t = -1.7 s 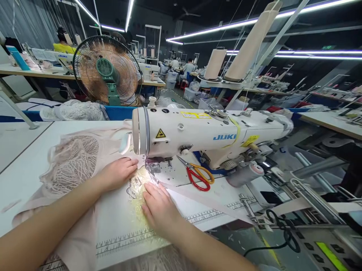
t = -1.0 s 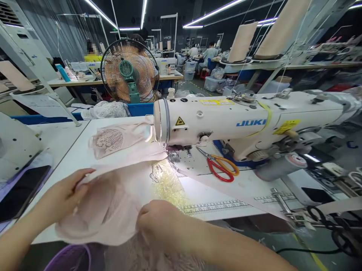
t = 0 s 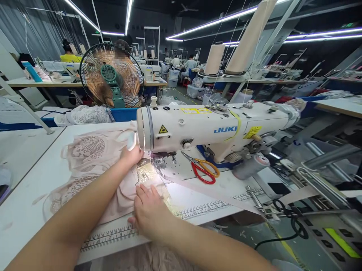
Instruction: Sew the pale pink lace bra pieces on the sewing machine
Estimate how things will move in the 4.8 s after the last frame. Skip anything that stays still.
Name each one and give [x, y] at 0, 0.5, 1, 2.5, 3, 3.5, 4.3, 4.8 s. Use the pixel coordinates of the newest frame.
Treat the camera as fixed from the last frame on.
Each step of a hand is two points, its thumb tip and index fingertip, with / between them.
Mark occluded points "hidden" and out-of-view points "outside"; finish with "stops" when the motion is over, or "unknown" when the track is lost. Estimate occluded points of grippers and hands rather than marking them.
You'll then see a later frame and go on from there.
pale pink lace bra piece: [97, 175] [97, 173] [99, 171] [101, 166] [99, 166] [99, 164] [98, 157] [103, 153]
left hand: [143, 150]/[142, 149] [143, 183]/[150, 176] [147, 181]/[150, 175] [149, 184]/[152, 171] [149, 182]/[152, 171] [152, 187]/[158, 182] [143, 175]/[146, 177] [103, 186]/[103, 178]
right hand: [128, 220]/[134, 198] [138, 218]/[140, 202] [157, 211]/[153, 196] [159, 208]/[156, 199] [158, 209]/[155, 197] [155, 212]/[155, 193] [157, 208]/[157, 194] [167, 235]/[160, 227]

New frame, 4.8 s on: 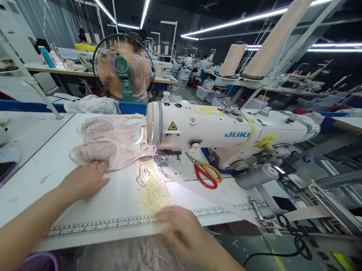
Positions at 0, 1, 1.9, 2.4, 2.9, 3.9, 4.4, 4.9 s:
pale pink lace bra piece: [107, 142] [112, 130] stops
pale pink lace bra piece: [136, 256] outside [96, 179] [93, 176] [95, 172] [98, 169] [102, 167] [101, 164]
right hand: [164, 231]/[157, 222] outside [148, 172]/[144, 172] [158, 192]/[154, 189] [163, 211]/[155, 199] [155, 199]/[152, 187] stops

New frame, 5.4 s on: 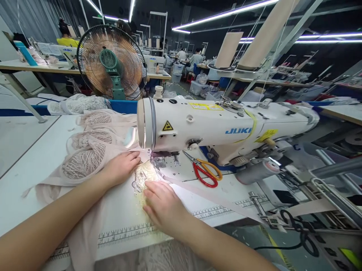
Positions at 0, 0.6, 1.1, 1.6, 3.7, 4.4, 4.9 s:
pale pink lace bra piece: [88, 172] [83, 183] [86, 199] [91, 178] [94, 166] stops
left hand: [137, 164]/[141, 158] [56, 187]/[68, 175] [69, 178]/[60, 185] unknown
right hand: [144, 206]/[142, 193] outside/[81, 260] [157, 226]/[155, 222] [152, 192]/[148, 184] [155, 192]/[153, 180] [163, 205]/[157, 191] [159, 208]/[157, 190]

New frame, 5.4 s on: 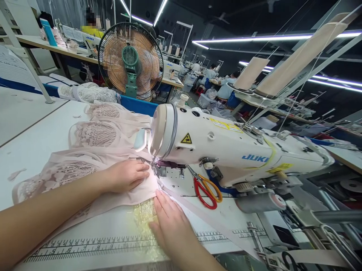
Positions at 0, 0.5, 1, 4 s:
pale pink lace bra piece: [94, 157] [95, 154] [93, 155] [102, 130]
left hand: [144, 178]/[150, 177] [144, 173]/[148, 173] [144, 191]/[155, 190] [47, 187]/[63, 172]
right hand: [150, 220]/[152, 198] [147, 217]/[151, 194] [144, 209]/[149, 188] [140, 178]/[135, 179]

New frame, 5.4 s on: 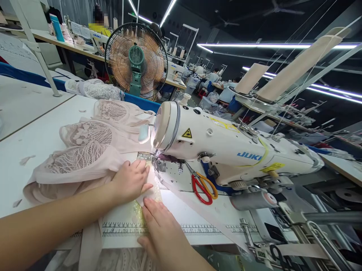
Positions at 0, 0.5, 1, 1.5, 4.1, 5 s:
pale pink lace bra piece: [88, 172] [88, 170] [88, 169] [89, 165] [59, 186] [92, 159]
left hand: [149, 184]/[148, 170] [147, 185]/[148, 171] [151, 179]/[147, 170] [149, 173]/[149, 165] [51, 137]/[61, 141] [144, 145]/[144, 141]
right hand: [135, 242]/[140, 209] [138, 244]/[142, 210] [137, 233]/[142, 204] [137, 219]/[144, 196] [153, 270]/outside [146, 209]/[145, 215]

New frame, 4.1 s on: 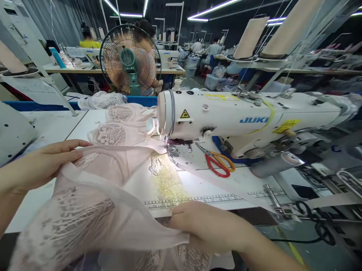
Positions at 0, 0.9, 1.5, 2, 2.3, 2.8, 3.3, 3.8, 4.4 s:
pale pink lace bra piece: [99, 177] [115, 158] [112, 157] [113, 155] [115, 155] [116, 156] [116, 153] stops
left hand: [84, 145]/[90, 148] [154, 138]/[154, 135] [154, 175]/[160, 167] [158, 169]/[166, 167] [157, 166]/[160, 165] [162, 159]/[162, 160] [163, 166]/[164, 160] [164, 163]/[165, 158] [164, 161]/[164, 159]
right hand: [181, 227]/[178, 237] [168, 189]/[168, 193] [159, 193]/[159, 183] [170, 198]/[165, 183] [168, 193]/[165, 179] [166, 189]/[165, 174] [166, 192]/[165, 175] [167, 190]/[165, 175] [167, 189]/[166, 175]

